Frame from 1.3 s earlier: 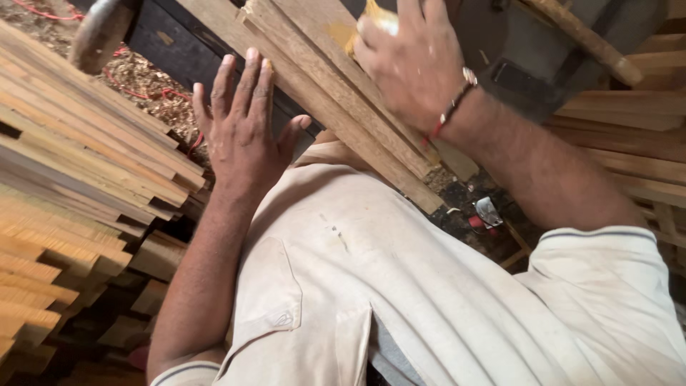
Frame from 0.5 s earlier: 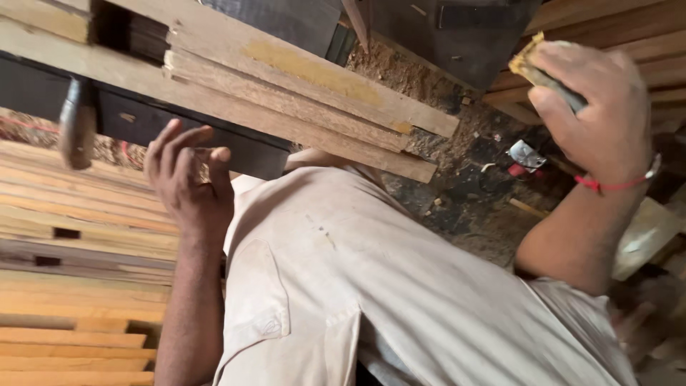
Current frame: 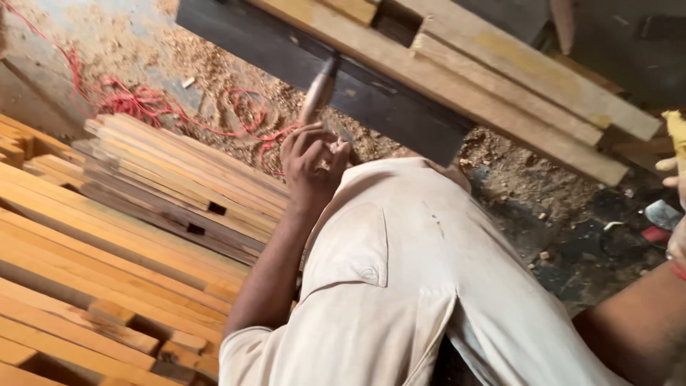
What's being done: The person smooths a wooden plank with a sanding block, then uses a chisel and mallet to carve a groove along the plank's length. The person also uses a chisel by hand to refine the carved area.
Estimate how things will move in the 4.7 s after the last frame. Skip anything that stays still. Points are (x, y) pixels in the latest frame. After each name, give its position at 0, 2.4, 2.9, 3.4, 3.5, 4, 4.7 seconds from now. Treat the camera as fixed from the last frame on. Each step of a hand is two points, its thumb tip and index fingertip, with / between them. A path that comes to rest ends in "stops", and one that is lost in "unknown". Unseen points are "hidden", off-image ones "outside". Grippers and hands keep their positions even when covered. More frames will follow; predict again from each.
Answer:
putty scraper with yellow filler: (676, 134) (685, 124) outside (571, 238) (521, 238) (477, 232) (460, 226)
bundle of notched wooden planks: (413, 32) (421, 71) (411, 65) (390, 33) (390, 33) hidden hidden
right hand: (655, 184)/(659, 162) (662, 114)/(649, 124) (664, 115)/(660, 125) (576, 215)/(549, 211) (519, 224)/(509, 222) (461, 215)/(461, 217) (443, 220)/(450, 228)

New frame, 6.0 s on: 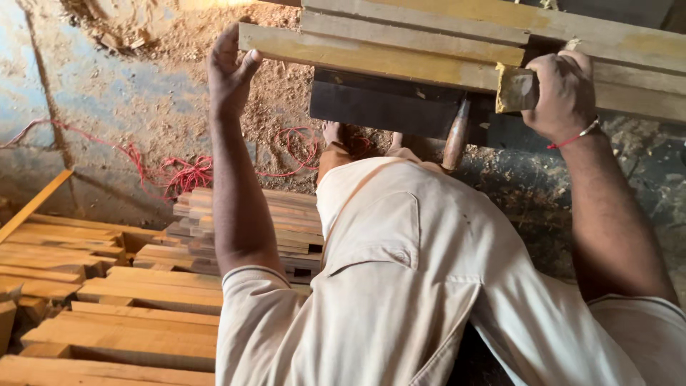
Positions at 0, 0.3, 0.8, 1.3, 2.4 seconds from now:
putty scraper with yellow filler: (517, 89) (568, 30) outside hidden (642, 163)
bundle of notched wooden planks: (557, 62) (594, 48) (596, 29) (618, 27) (568, 16)
left hand: (264, 51)/(244, 19) (256, 1)/outside outside outside outside
right hand: (524, 89)/(538, 75) (558, 58)/(581, 35) (569, 6)/outside outside (658, 149)/(668, 143)

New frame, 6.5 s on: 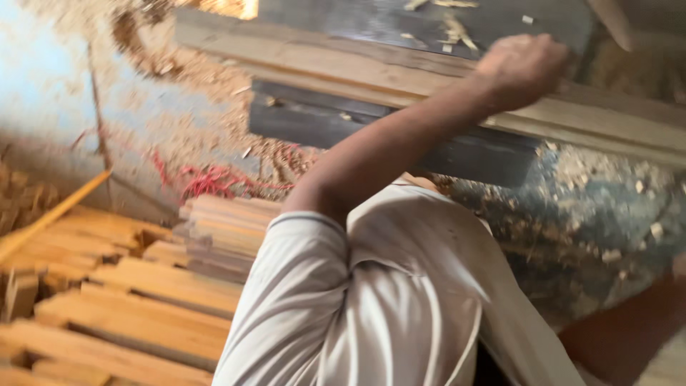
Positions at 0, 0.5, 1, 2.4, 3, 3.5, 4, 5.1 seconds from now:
putty scraper with yellow filler: hidden hidden (648, 208) (391, 71) (488, 115) outside outside outside
bundle of notched wooden planks: (472, 91) (472, 91) (472, 91) (491, 102) outside stops

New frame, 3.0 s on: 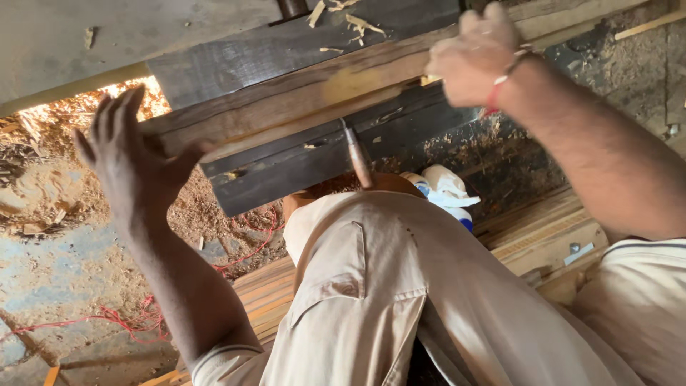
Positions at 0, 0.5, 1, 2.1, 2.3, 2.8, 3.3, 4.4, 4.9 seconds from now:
putty scraper with yellow filler: (431, 78) (622, 89) outside outside outside outside outside outside outside
left hand: (212, 140)/(139, 96) (413, 99)/(401, 91) (551, 99)/(548, 78) (589, 47)/(567, 48) (613, 28)/(579, 18) (615, 17)/(575, 4) (611, 23)/(574, 9) (608, 23)/(568, 10) (605, 21)/(570, 5)
right hand: (457, 75)/(433, 75) (651, 83)/(613, 79) outside/(679, 13) outside outside outside outside outside outside

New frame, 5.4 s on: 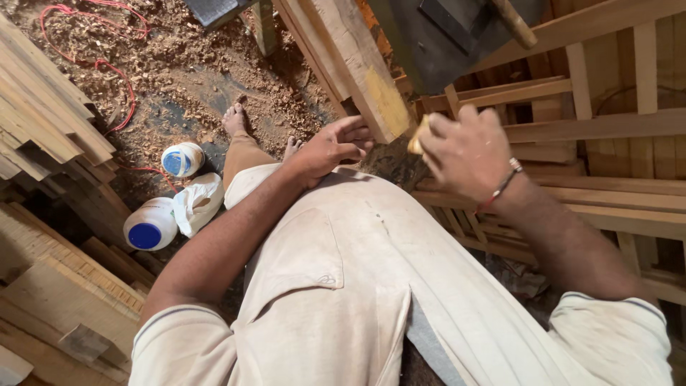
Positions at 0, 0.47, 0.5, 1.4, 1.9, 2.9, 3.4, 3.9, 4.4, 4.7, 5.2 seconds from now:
putty scraper with yellow filler: (422, 135) (408, 73) (396, 72) (395, 95) (404, 111) (425, 134) (418, 94) (416, 78) (418, 89) (373, 81) (416, 101)
left hand: (360, 152)/(366, 120) (359, 151)/(363, 119) (359, 152)/(365, 120) (359, 150)/(368, 118) (358, 152)/(363, 118) (352, 148)/(368, 121) (358, 145)/(374, 122) (378, 156)/(369, 128) (385, 155)/(374, 120) (385, 158)/(376, 120) (383, 161)/(376, 119)
right hand: (426, 153)/(428, 133) (431, 92)/(405, 92) (427, 92)/(397, 95) (425, 112)/(396, 108) (426, 132)/(400, 128) (434, 148)/(433, 137) (414, 81)/(415, 84) (435, 80)/(411, 74) (437, 104)/(409, 104) (398, 99)/(380, 91) (432, 128)/(409, 116)

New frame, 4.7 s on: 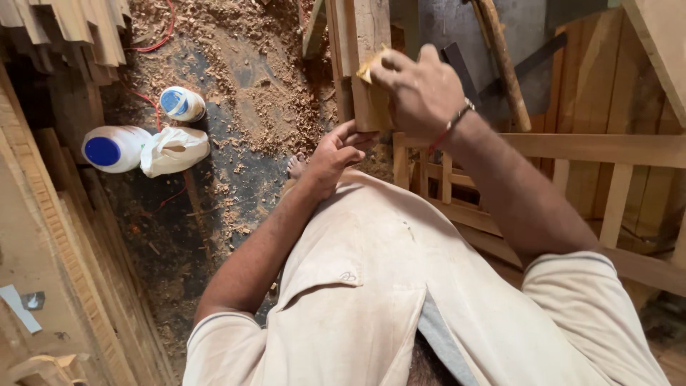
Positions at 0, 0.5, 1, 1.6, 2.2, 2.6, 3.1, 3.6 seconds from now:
putty scraper with yellow filler: (375, 69) (405, 104) (391, 69) (388, 90) (455, 155) (548, 94) outside hidden
left hand: (359, 156)/(367, 121) (356, 158)/(367, 121) (354, 158)/(365, 120) (353, 158)/(365, 121) (357, 147)/(364, 139) (441, 128)/(444, 116) (425, 130)/(420, 118) (367, 170)/(345, 158)
right hand: (391, 96)/(378, 81) (410, 137)/(394, 114) (403, 100)/(388, 87) (390, 113)/(390, 101) (484, 149)/(451, 142) (591, 94)/(552, 87) outside/(673, 15) outside

